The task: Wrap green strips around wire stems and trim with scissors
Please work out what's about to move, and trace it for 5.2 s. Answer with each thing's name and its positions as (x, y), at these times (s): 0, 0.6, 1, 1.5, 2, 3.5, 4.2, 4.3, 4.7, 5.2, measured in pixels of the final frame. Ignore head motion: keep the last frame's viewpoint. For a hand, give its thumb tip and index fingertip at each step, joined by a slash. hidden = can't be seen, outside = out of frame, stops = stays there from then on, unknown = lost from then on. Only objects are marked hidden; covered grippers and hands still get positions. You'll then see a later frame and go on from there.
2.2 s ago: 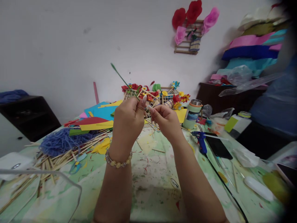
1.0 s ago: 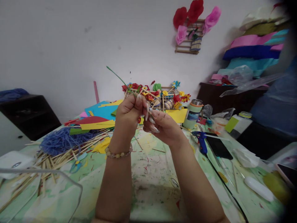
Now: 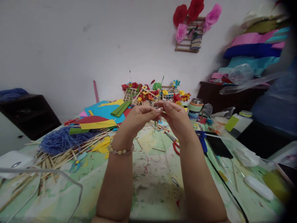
green-wrapped wire stem: (159, 102) (176, 103) (174, 105) (177, 107) (181, 109) (180, 107) (183, 105) (183, 104) (185, 103) (182, 103)
left hand: (162, 110)/(160, 120) (174, 124)/(169, 130) (174, 129)/(169, 135) (178, 134)/(172, 138) (177, 133)/(174, 138) (177, 133)/(174, 136) (180, 132)/(176, 135) (181, 133)/(178, 136) (184, 129)/(181, 132) (177, 124)/(173, 126)
right hand: (164, 103)/(156, 104) (175, 100)/(174, 104) (175, 100)/(174, 103) (180, 97)/(177, 99) (181, 98)/(180, 103) (180, 101)/(178, 105) (183, 98)/(182, 103) (186, 99)/(179, 102) (185, 98)/(181, 103) (180, 101)/(179, 106)

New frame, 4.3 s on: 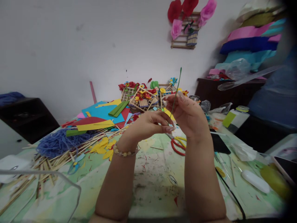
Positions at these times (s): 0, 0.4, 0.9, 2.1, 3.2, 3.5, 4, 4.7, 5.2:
green-wrapped wire stem: (175, 102) (178, 100) (176, 100) (156, 147) (158, 142) (153, 141) (148, 146) (151, 155) (151, 156)
left hand: (175, 131)/(172, 134) (177, 127)/(175, 130) (172, 122)/(168, 124) (161, 161)/(160, 161) (146, 141)/(146, 143) (146, 139)/(139, 125) (149, 139)/(152, 141) (157, 145)/(158, 150) (156, 145)/(157, 149)
right hand: (178, 96)/(172, 100) (177, 95)/(174, 100) (173, 99)/(173, 103) (153, 140)/(156, 142) (155, 144)/(155, 145) (152, 142)/(154, 146) (152, 142)/(151, 146) (155, 139)/(153, 138) (155, 139)/(154, 137)

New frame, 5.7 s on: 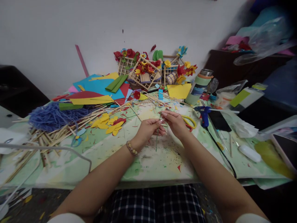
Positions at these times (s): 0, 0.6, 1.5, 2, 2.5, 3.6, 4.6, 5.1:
left hand: (163, 121)/(165, 124) (164, 122)/(165, 124) (164, 122)/(167, 125) (166, 122)/(165, 127) (165, 121)/(165, 126) (163, 121)/(162, 125) (157, 120)/(158, 113) (159, 121)/(160, 114)

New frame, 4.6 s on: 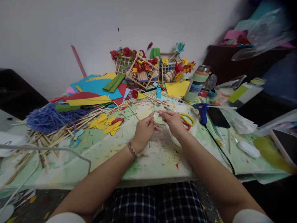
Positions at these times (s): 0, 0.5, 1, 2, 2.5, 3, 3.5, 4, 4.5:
green-wrapped wire stem: (151, 129) (151, 129) (151, 129) (153, 121) (154, 120) (154, 120) (151, 116) stops
blue hot glue gun: (202, 110) (202, 110) (202, 110) (202, 110) (202, 110) (202, 110) (202, 110) (205, 107) (207, 104)
right hand: (159, 113)/(158, 112) (157, 113)/(157, 113) (158, 113)/(157, 113) (160, 113)/(160, 112) (159, 112)/(158, 116) (159, 113)/(158, 114) (180, 104)/(176, 106) unknown

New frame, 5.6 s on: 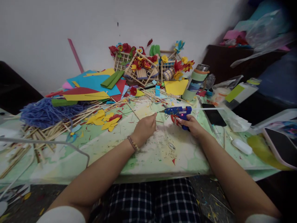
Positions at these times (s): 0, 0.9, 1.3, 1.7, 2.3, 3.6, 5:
green-wrapped wire stem: (154, 118) (155, 118) (155, 118) (155, 118) (156, 117) (151, 125) (157, 119)
blue hot glue gun: (181, 113) (180, 114) (180, 113) (180, 114) (191, 108) (196, 110) (196, 109)
right hand: (177, 119)/(177, 121) (176, 120)/(177, 122) (177, 121)/(177, 121) (177, 120)/(177, 121) (185, 114)/(185, 115) (204, 107)/(216, 105) (160, 114)/(159, 116)

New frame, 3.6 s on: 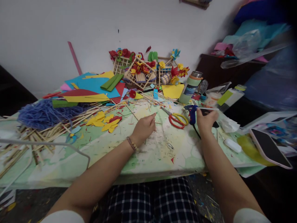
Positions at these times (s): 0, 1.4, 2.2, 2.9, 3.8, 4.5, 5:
green-wrapped wire stem: (151, 126) (157, 121) (157, 120) (158, 120) (158, 123) (155, 129) (155, 128)
left hand: (155, 119)/(157, 113) (159, 121)/(162, 114) (158, 121)/(161, 114) (159, 122)/(162, 116) (159, 123)/(158, 120) (165, 122)/(163, 125) (160, 123)/(159, 126)
right hand: (199, 110)/(209, 108) (160, 115)/(158, 117) (160, 115)/(159, 117) (161, 115)/(159, 114) (161, 114)/(161, 114) (164, 112)/(164, 114) (162, 113)/(161, 114)

